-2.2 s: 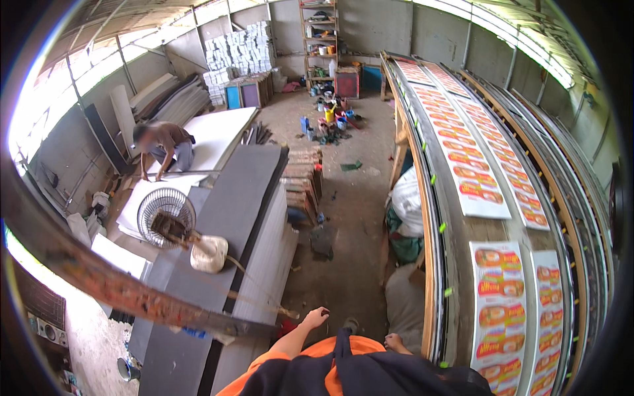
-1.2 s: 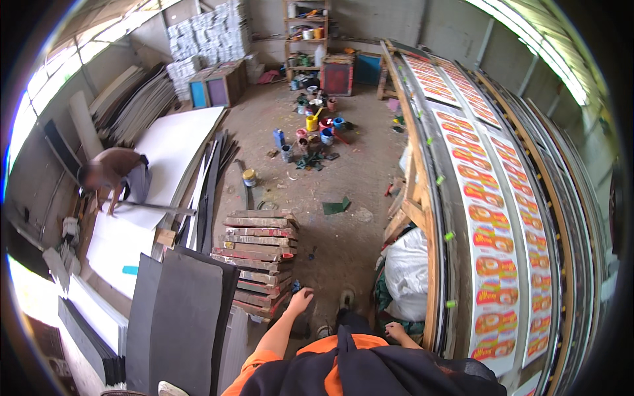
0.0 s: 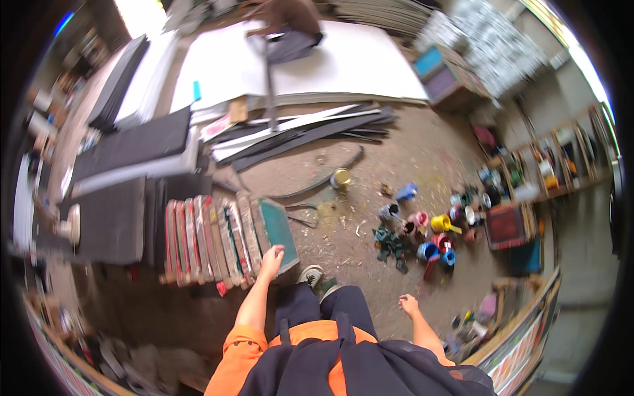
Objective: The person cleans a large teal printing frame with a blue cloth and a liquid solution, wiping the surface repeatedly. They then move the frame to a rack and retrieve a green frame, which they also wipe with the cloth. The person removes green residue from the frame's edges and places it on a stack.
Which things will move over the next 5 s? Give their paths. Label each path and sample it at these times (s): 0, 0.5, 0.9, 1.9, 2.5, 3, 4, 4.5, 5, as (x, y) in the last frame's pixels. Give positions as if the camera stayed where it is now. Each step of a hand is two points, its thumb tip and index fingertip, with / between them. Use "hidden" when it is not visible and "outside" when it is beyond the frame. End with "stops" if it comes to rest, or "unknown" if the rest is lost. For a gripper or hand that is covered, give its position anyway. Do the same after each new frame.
green-mesh wooden printing frame: (276, 234) (276, 234) (276, 234) (286, 229) (290, 226) (305, 227) (345, 291) (304, 373) (199, 378)
red-mesh wooden printing frame: (250, 233) (250, 233) (250, 233) (267, 233) (272, 226) (286, 232) (313, 336) outside outside
left hand: (279, 253)/(279, 248) (278, 294)/(276, 289) (258, 285)/(253, 281) (274, 271)/(267, 261) (282, 240)/(267, 243) (296, 243)/(286, 247) (334, 342)/(331, 338) outside outside
right hand: (398, 298)/(397, 296) (341, 217)/(339, 213) (287, 254)/(289, 237) (289, 247)/(300, 225) (289, 241)/(300, 216) (314, 234)/(317, 209) (354, 280)/(319, 276) (296, 361)/(252, 365) (192, 366)/(154, 366)

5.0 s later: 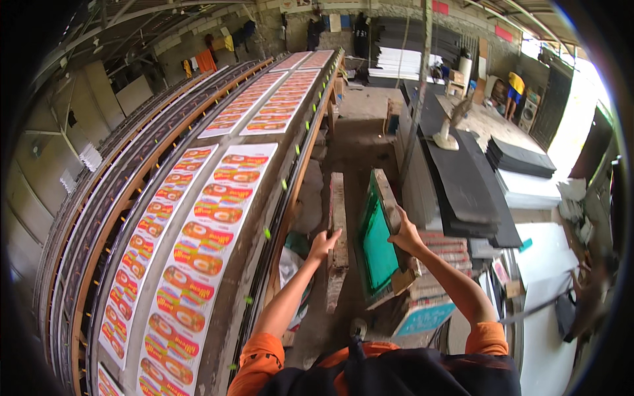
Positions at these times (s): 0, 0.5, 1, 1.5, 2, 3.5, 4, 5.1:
green-mesh wooden printing frame: (381, 240) (377, 161) (370, 129) (374, 104) (370, 85) (389, 61) (407, 59) (446, 75)
red-mesh wooden printing frame: (337, 239) (337, 157) (343, 126) (352, 91) (356, 72) (372, 51) (395, 47) (452, 72)
left hand: (341, 228)/(333, 239) (341, 155)/(335, 166) (346, 124)/(346, 132) (353, 91)/(350, 97) (359, 73)/(356, 76) (376, 52)/(376, 54) (398, 49)/(398, 51) (452, 73)/(452, 77)
right hand: (389, 238)/(398, 202) (377, 158)/(381, 135) (374, 126)/(379, 109) (373, 101)/(377, 89) (370, 81)/(374, 72) (392, 59)/(396, 56) (408, 58)/(413, 55) (444, 75)/(451, 74)

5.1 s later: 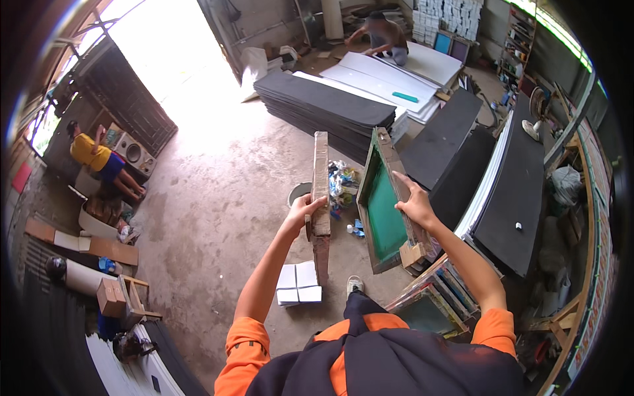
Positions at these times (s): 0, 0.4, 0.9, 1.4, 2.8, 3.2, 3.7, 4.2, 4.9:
green-mesh wooden printing frame: (388, 205) (408, 182) (405, 177) (384, 171) (383, 187) (385, 187) (385, 195) (382, 208) (386, 203)
red-mesh wooden printing frame: (321, 201) (359, 156) (378, 144) (379, 144) (401, 154) stops
left hand: (327, 201)/(326, 206) (357, 159)/(354, 165) (373, 157)/(372, 157) (372, 156)/(374, 156) (397, 166)/(398, 162) (400, 160)/(401, 158) (374, 187)/(387, 178) (361, 202)/(370, 190) (374, 190)/(379, 178)
right hand: (399, 208)/(397, 173) (415, 189)/(417, 157) (408, 187)/(411, 160) (385, 184)/(391, 163) (378, 206)/(388, 189) (380, 206)/(389, 188) (384, 214)/(389, 194) (389, 228)/(390, 208) (397, 209)/(404, 196)

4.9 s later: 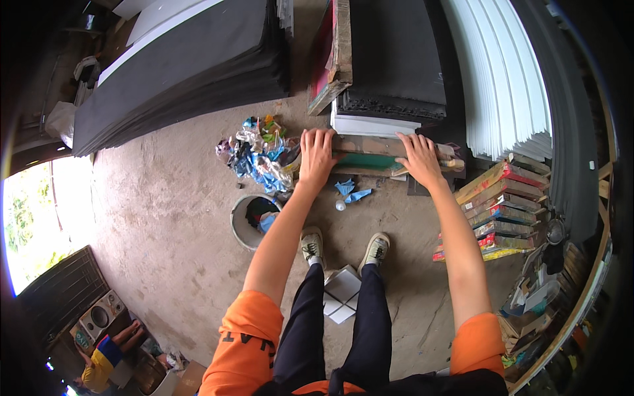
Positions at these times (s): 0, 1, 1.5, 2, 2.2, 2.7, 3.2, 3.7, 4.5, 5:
green-mesh wooden printing frame: (371, 158) (368, 130) stops
small blue wiping cloth: (345, 187) (345, 187) (345, 187) (345, 187) (345, 187) (346, 188) (338, 108) (334, 105) (316, 109) (324, 152)
left hand: (340, 155)/(332, 130) (316, 150)/(305, 141) (307, 154)/(304, 136) (297, 175)/(293, 162) (307, 175)/(305, 164) (315, 162)/(316, 158) (305, 141)/(302, 132) (305, 139)/(304, 132) (282, 142)/(280, 135) (278, 147)/(275, 140)
right hand: (398, 158)/(398, 131) (370, 183)/(362, 177) (384, 178)/(381, 174) (383, 190)/(380, 184) (371, 187)/(367, 182) (350, 188)/(345, 185) (337, 104)/(344, 98) (322, 99)/(334, 96) (324, 106)/(320, 107) (332, 151)/(327, 151)

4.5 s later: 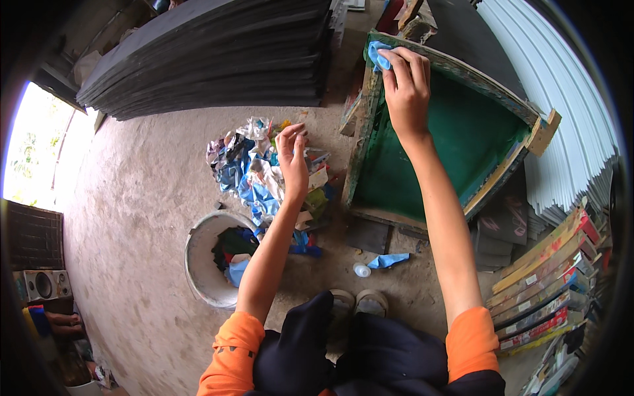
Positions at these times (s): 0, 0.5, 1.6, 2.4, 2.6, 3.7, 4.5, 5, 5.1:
small blue wiping cloth: (378, 54) (364, 163) (371, 158) (378, 208) (431, 220) hidden (449, 208) (500, 125) (505, 118)
left hand: (299, 135)/(299, 125) (290, 142)/(290, 131) (346, 157)/(346, 140) (347, 164)/(344, 142) (348, 165)/(346, 141) (347, 172)/(342, 147) stops
right hand: (387, 66)/(385, 53) (374, 170)/(368, 167) (367, 158)/(368, 146) (387, 218)/(382, 212) (436, 223)/(432, 218) (439, 225)/(438, 221) (453, 209)/(452, 205) (499, 125)/(507, 124) (501, 114)/(512, 118)

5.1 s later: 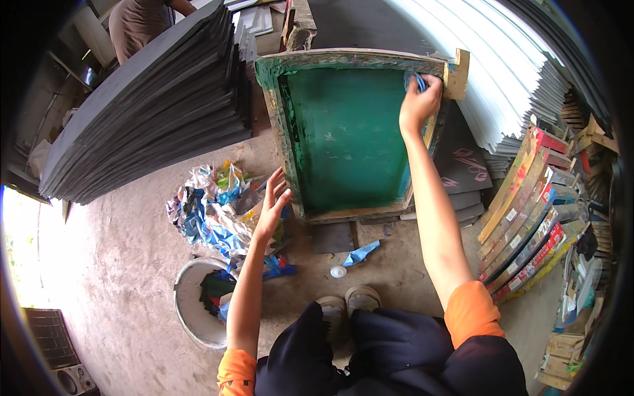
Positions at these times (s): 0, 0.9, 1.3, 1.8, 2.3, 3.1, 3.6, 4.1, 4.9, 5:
small blue wiping cloth: (414, 81) (363, 88) (311, 79) (389, 111) (357, 69) (358, 175) (365, 185) (330, 143) (376, 187) (358, 193)
left hand: (289, 192)/(281, 169) (289, 195)/(282, 172) (291, 195)/(282, 172) (296, 196)/(281, 171) (297, 198)/(281, 172) (298, 197)/(285, 171) (297, 200)/(281, 174) (300, 200)/(286, 175) (346, 219)/(342, 189) (357, 209)/(346, 174)
right hand: (412, 79)/(423, 78) (365, 97)/(369, 91) (314, 93)/(315, 91) (392, 118)/(393, 114) (354, 78)/(355, 73) (364, 181)/(358, 175) (372, 186)/(367, 183) (338, 156)/(330, 149) (395, 192)/(385, 172) (377, 195)/(367, 176)

